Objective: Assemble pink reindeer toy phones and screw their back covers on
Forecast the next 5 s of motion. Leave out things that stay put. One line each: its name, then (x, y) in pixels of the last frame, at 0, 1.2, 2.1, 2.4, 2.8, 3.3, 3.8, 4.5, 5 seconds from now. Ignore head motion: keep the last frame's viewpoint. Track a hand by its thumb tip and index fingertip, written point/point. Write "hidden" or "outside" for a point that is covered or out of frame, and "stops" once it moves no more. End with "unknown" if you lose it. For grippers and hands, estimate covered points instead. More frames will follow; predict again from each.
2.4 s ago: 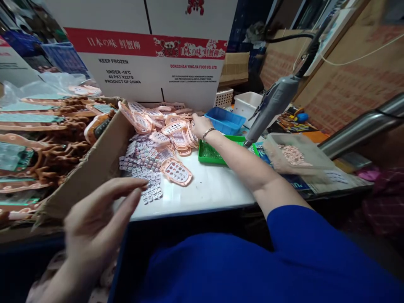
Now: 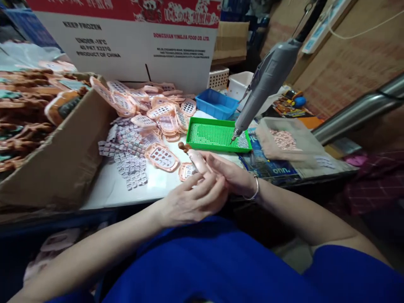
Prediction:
pink reindeer toy phone with brown antlers: (198, 162) (188, 171) (187, 168) (196, 175) (195, 172) (191, 178) (190, 186) (193, 190) (194, 186)
left hand: (213, 196)/(226, 191) (166, 195)/(173, 194) (185, 170)/(188, 167) unknown

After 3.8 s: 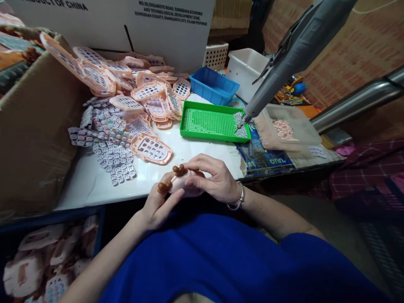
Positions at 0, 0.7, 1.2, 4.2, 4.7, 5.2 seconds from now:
pink reindeer toy phone with brown antlers: (187, 183) (189, 186) (191, 182) hidden hidden (179, 152)
left hand: (181, 190)/(186, 173) (177, 188)/(177, 175) (181, 181)/(179, 173) unknown
right hand: (186, 183)/(179, 169) (184, 180)/(179, 173) (187, 172)/(184, 166) (301, 52)/(294, 56) unknown

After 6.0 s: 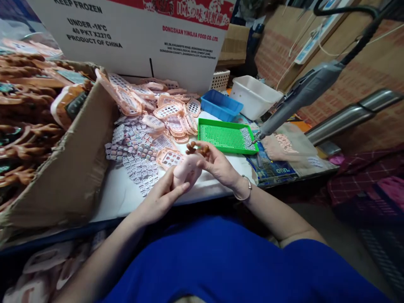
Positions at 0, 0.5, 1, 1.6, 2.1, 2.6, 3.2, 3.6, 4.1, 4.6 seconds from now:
pink reindeer toy phone with brown antlers: (187, 169) (195, 169) (222, 183) (219, 174) (224, 172) stops
grey electric screwdriver: (300, 94) (300, 94) (300, 94) (300, 94) (281, 92) (279, 103) (278, 105) (295, 99) (293, 104) (283, 108)
left hand: (190, 182)/(190, 170) (186, 179)/(190, 166) (215, 189)/(220, 178) (227, 167)/(217, 163) (231, 160)/(220, 158) stops
right hand: (197, 164)/(195, 150) (208, 165)/(209, 158) (221, 183)/(217, 178) (327, 119)/(330, 97) (260, 108)/(253, 106) (255, 113)/(249, 119) (252, 113)/(246, 121) (272, 106)/(264, 103) (265, 115)/(249, 130) (236, 136)/(241, 137)

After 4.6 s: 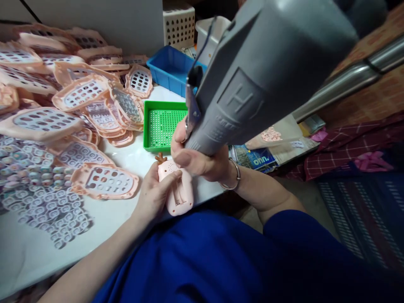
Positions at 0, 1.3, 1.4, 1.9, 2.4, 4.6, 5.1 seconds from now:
pink reindeer toy phone with brown antlers: (176, 187) (187, 187) (187, 187) (187, 189) (186, 189) (162, 177) (164, 178)
grey electric screwdriver: (252, 88) (269, 83) (272, 75) hidden hidden hidden (308, 65)
left hand: (184, 171)/(173, 166) (195, 171)/(186, 165) (194, 172)/(185, 164) (193, 175)/(188, 162) (192, 174)/(187, 167) (172, 172)/(167, 157) (180, 182)/(172, 167)
right hand: (162, 159)/(181, 151) (220, 105)/(216, 112) (225, 97)/(222, 106) (177, 149)/(190, 160) unknown

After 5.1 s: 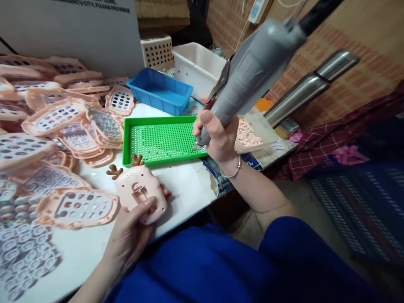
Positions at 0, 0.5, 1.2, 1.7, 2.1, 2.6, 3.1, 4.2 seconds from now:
pink reindeer toy phone with brown antlers: (141, 194) (144, 189) (143, 189) (137, 189) (130, 200) (120, 218) (107, 259) outside
grey electric screwdriver: (249, 80) (229, 91) (237, 104) (228, 102) hidden hidden hidden hidden
left hand: (159, 197)/(152, 182) (160, 191)/(157, 180) (147, 182)/(153, 175) (141, 181)/(143, 168) unknown
right hand: (200, 109)/(198, 122) (192, 116)/(191, 126) (195, 107)/(197, 118) unknown

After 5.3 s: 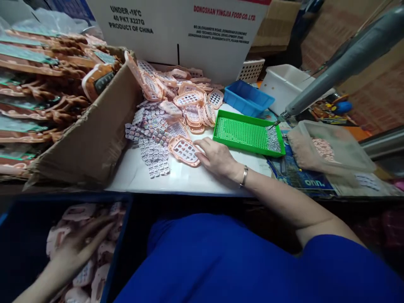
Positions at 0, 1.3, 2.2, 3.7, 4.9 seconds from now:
pink front shell with keypad: (185, 151) (195, 164) (192, 162) (197, 164) (197, 164)
pink perforated phone shell: hidden hidden hidden (224, 94) (204, 84)
left hand: (124, 224)/(128, 215) (167, 170)/(168, 159) (172, 159)/(178, 156) (202, 117)/(195, 110) (189, 106)/(191, 112)
right hand: (196, 152)/(192, 145) (172, 116)/(170, 117) unknown

